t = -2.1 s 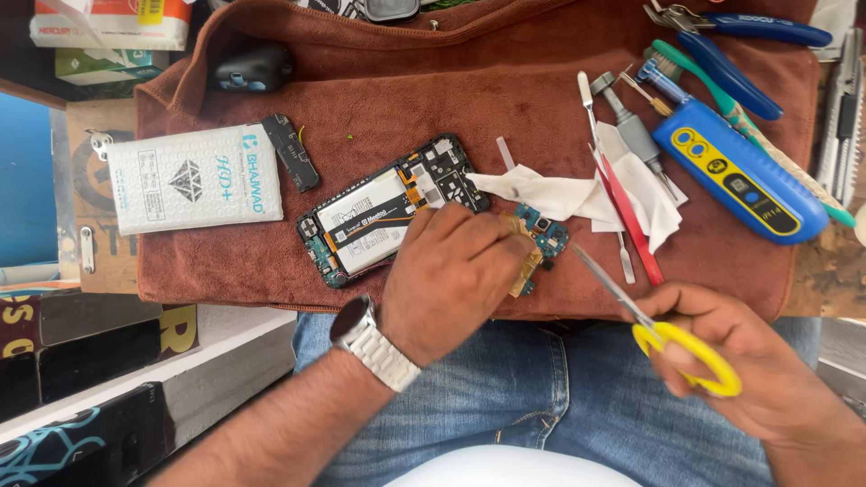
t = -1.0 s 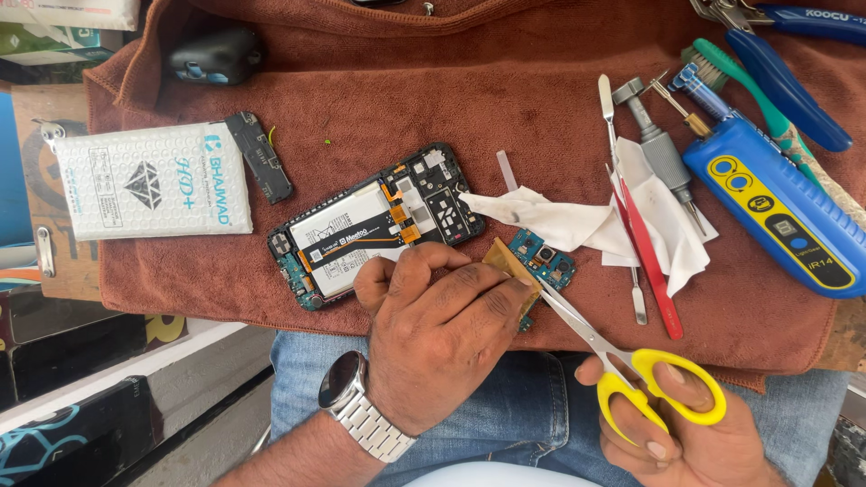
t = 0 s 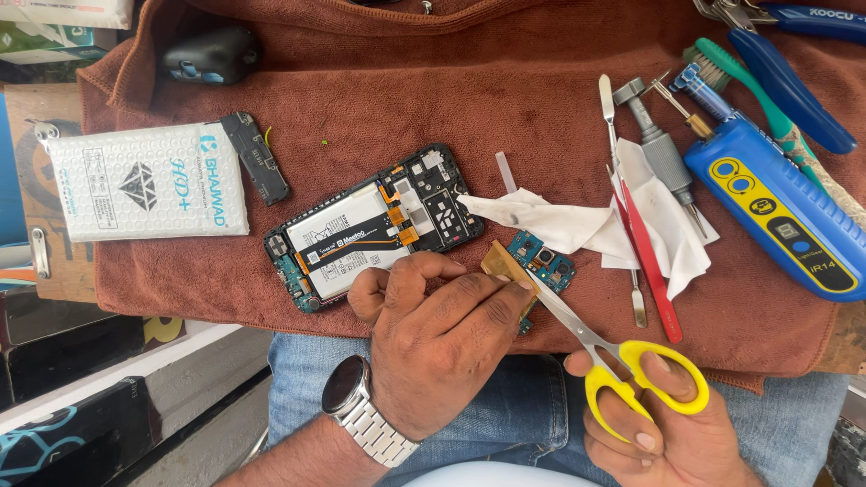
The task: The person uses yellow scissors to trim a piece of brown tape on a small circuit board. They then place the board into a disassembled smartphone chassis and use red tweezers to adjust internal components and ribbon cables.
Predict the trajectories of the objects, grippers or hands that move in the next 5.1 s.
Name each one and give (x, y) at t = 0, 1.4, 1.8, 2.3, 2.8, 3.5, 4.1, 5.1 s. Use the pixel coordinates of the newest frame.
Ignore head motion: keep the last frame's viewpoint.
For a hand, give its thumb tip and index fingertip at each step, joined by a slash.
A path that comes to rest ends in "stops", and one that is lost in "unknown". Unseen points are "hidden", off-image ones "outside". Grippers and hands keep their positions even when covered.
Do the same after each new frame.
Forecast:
yellow-handled scissors: (602, 349) (596, 353) (594, 352) (594, 355) (595, 355) (617, 403) (655, 387) (632, 369)
small blue circuit board with brown tape: (529, 275) (531, 276) (529, 275) (529, 277) (530, 278) (545, 297) (542, 315) (535, 311)
left hand: (512, 315)/(522, 283) (514, 320)/(524, 284) (516, 316)/(519, 285) (517, 316)/(518, 289) (513, 319)/(514, 294) (535, 311)/(547, 287) (532, 324)/(602, 225) (539, 326)/(519, 203)
right hand: (654, 355)/(576, 368) (654, 365)/(571, 367) (647, 366)/(572, 369) (648, 370)/(572, 371) (644, 367)/(569, 369) (641, 435)/(590, 398) (666, 417)/(619, 373) (624, 409)/(636, 358)

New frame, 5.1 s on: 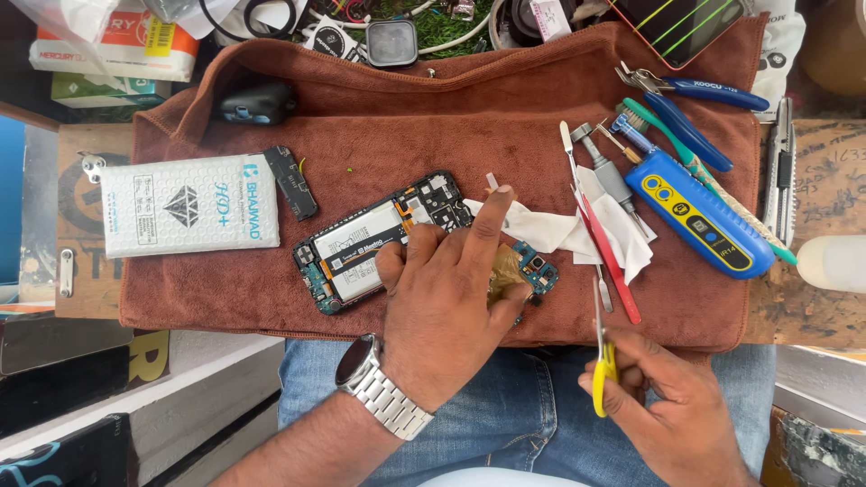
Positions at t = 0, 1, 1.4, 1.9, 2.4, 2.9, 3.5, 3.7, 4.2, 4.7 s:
yellow-handled scissors: (601, 349) (604, 364) (613, 337) (605, 339) (592, 337) (585, 342) (566, 329) (562, 328) stops
small blue circuit board with brown tape: (520, 276) (500, 316) (494, 318) (497, 319) (496, 318) (496, 324) (490, 317) stops
left hand: (523, 296)/(502, 188) (493, 291)/(538, 195) (493, 298)/(522, 212) (487, 292)/(518, 220) (496, 295)/(520, 221) (487, 312)/(513, 256) (484, 317)/(503, 265) (482, 318)/(500, 267) (479, 317)/(497, 268) (474, 317)/(491, 270)
right hand: (599, 385)/(603, 340) (617, 404)/(607, 344) (649, 387)/(626, 327) (634, 383)/(618, 321) (615, 384)/(603, 324) (618, 384)/(601, 325) (596, 374)/(581, 321) (590, 375)/(582, 321) (580, 368)/(575, 325) (589, 364)/(571, 320)

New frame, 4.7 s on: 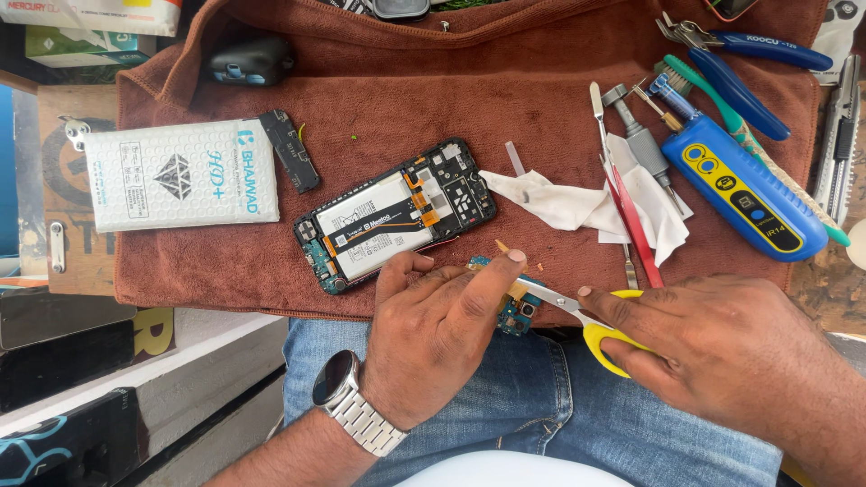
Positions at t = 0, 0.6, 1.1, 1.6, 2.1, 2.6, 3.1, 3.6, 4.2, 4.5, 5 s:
yellow-handled scissors: (578, 310) (573, 308) (565, 304) (655, 218) (659, 226) (669, 231) stops
small blue circuit board with brown tape: (511, 303) (516, 301) (511, 300) (501, 299) (506, 306) (506, 306) (506, 306) (508, 312) (527, 350) (536, 356) (545, 379)
small scrap of brown tape: hidden hidden hidden (473, 235) (510, 282) (590, 355) (645, 325) outside (805, 429) (733, 412) (733, 412)
left hand: (489, 300)/(511, 251) (495, 299)/(504, 254) (494, 300)/(499, 258) (483, 290)/(458, 246) (496, 310)/(459, 208) (508, 381)/(534, 277) (528, 387)/(552, 283) (505, 313)/(514, 253) (523, 338)/(542, 293) (533, 342)/(545, 302) (534, 355)/(562, 313)
right hand: (609, 352)/(591, 304) (594, 357)/(586, 310) (600, 350)/(594, 303) (653, 267)/(691, 222) (683, 274)/(711, 233) (600, 337)/(597, 316) (640, 323)/(641, 303) (843, 406)/(851, 402) (756, 290)/(786, 281) (761, 363)/(792, 329) (683, 265)/(723, 214)

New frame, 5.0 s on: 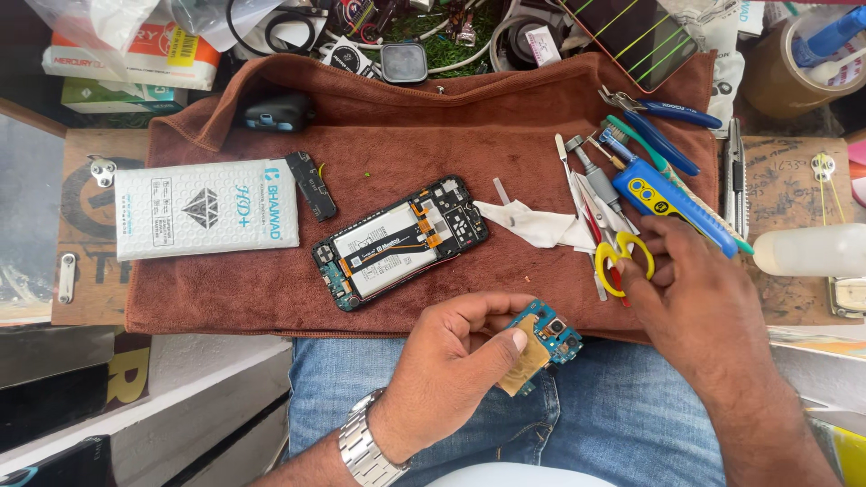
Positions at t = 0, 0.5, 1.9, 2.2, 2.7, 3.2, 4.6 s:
yellow-handled scissors: (612, 239) (618, 240) (570, 418) (570, 417) (571, 414) (572, 406) (575, 408)
left hand: (522, 340)/(540, 307) (520, 329)/(538, 324) (516, 323)/(534, 320) (514, 324)/(534, 319) (525, 345)/(540, 322) (532, 353)/(547, 331) (526, 348)/(529, 325)
right hand: (624, 268)/(646, 227) (625, 281)/(643, 243) (562, 456)/(579, 397) (562, 457)/(576, 390) (563, 449)/(580, 386) (569, 441)/(586, 381) (580, 450)/(585, 386)

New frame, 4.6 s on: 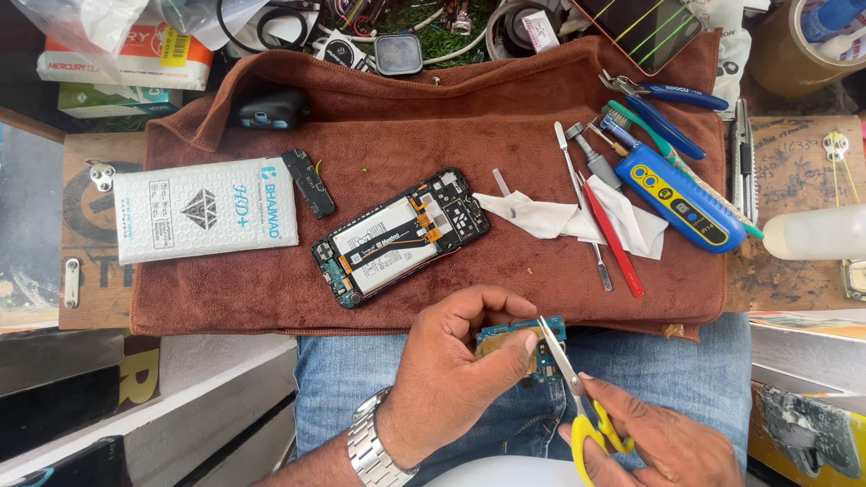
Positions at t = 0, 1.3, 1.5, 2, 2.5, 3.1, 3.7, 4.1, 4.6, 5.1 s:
yellow-handled scissors: (582, 400) (595, 412) (596, 409) (599, 406) (604, 400) (669, 265) (635, 244) (637, 271) (576, 346) (621, 355)
small blue circuit board with brown tape: (524, 350) (529, 360) (532, 359) (534, 361) (527, 356) (529, 367) (520, 345) (494, 302) (495, 276) (495, 276)
left hand: (529, 341)/(532, 318) (526, 348)/(546, 340) (524, 348)/(545, 338) (528, 346)/(539, 294) (523, 342)/(531, 283) (538, 349)/(543, 338) (516, 329)/(523, 279) (491, 301)/(486, 259) (530, 327)/(525, 321) (410, 235)/(409, 215)
right hand: (588, 443)/(592, 378) (614, 459)/(611, 392) (614, 457)/(612, 389) (614, 454)/(613, 388) (624, 442)/(625, 383) (653, 296)/(679, 258) (640, 282)/(663, 251) (631, 298)/(647, 248) (592, 381)/(587, 335) (622, 389)/(629, 335)

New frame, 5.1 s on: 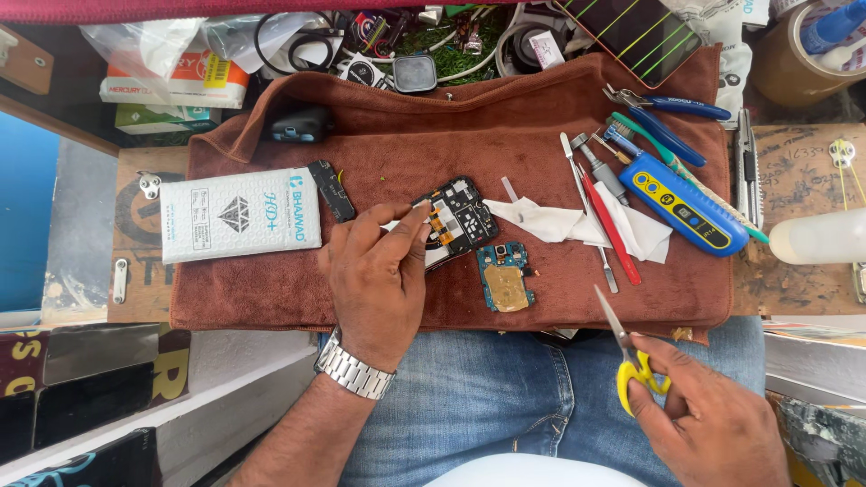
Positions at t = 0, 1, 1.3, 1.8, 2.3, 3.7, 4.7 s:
yellow-handled scissors: (631, 354) (620, 235) (620, 235) (620, 235) (620, 235) (620, 235) (642, 364)
small blue circuit board with brown tape: (505, 277) (505, 277) (505, 277) (505, 277) (507, 272) (506, 278) (493, 302)
left hand: (424, 237)/(423, 219) (461, 279)/(533, 284) (483, 286)/(550, 301) (506, 307)/(563, 320) (515, 303)/(517, 271) (484, 318)/(526, 268) (505, 308)/(499, 270)
right hand: (634, 389)/(639, 335) (588, 284)/(598, 253) (555, 333)/(553, 312) (565, 339)/(568, 322) (654, 351)/(675, 352) (784, 355)/(811, 349) (639, 394)/(655, 334)

